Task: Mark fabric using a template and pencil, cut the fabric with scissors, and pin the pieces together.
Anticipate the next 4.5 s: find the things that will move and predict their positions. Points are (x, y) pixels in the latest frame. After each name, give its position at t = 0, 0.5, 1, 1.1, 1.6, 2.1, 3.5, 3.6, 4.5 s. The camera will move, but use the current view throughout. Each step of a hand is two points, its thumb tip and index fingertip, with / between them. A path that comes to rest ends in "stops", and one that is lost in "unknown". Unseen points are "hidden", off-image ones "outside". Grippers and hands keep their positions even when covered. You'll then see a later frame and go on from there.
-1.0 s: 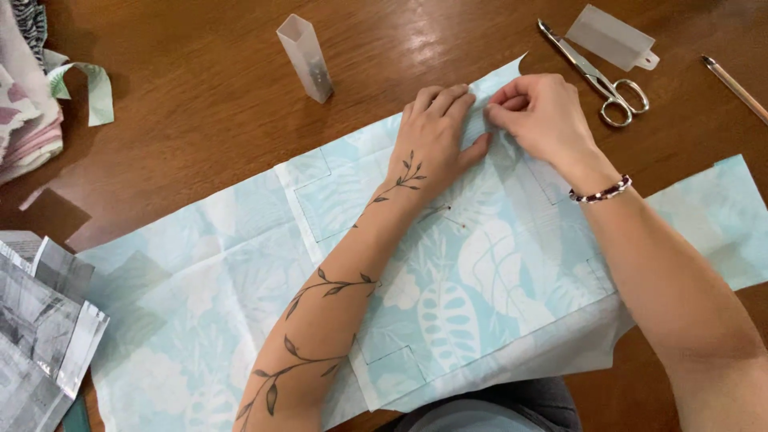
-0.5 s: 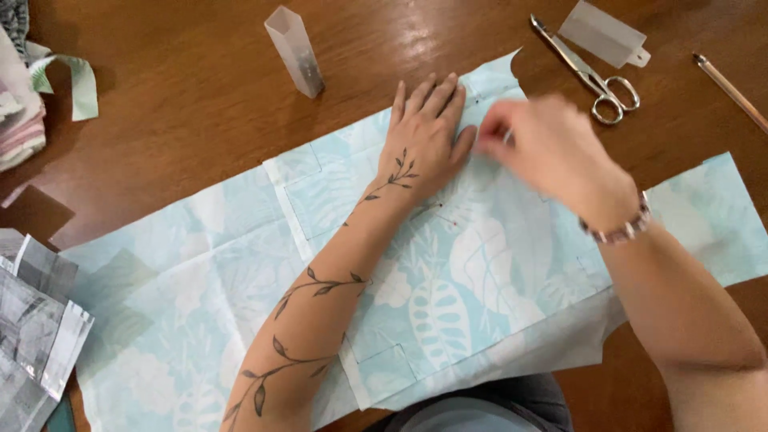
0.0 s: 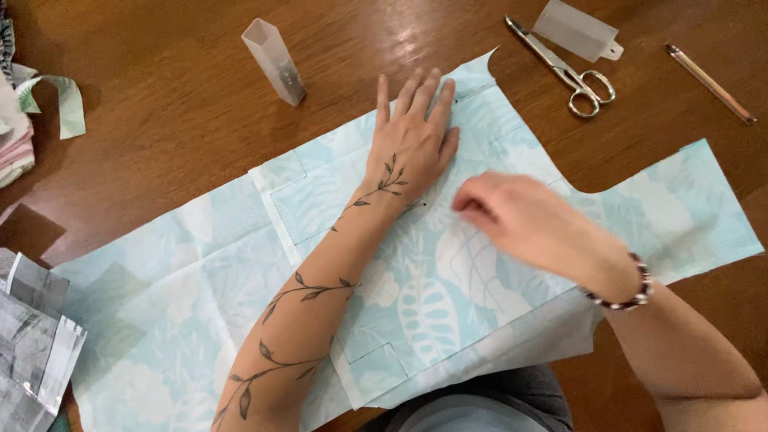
dark-headed sewing pin: (455, 210) (525, 116) (519, 111) (520, 112) (511, 120) (507, 126) stops
dark-headed sewing pin: (415, 206) hidden hidden hidden hidden hidden hidden hidden (482, 208)
left hand: (456, 127)/(449, 86) (495, 124)/(485, 132) (503, 139)/(493, 124) (504, 139)/(492, 123) (489, 151)/(477, 149) (500, 150)/(485, 138) (466, 147)/(523, 138) (467, 146)/(510, 131) (482, 156)/(492, 141)
right hand: (464, 215)/(461, 208) (543, 116)/(533, 118) (534, 107)/(528, 110) (537, 107)/(527, 108) (540, 114)/(517, 116) (531, 119)/(513, 121) (512, 179)/(509, 163) (471, 230)/(465, 212) (493, 214)/(486, 210)

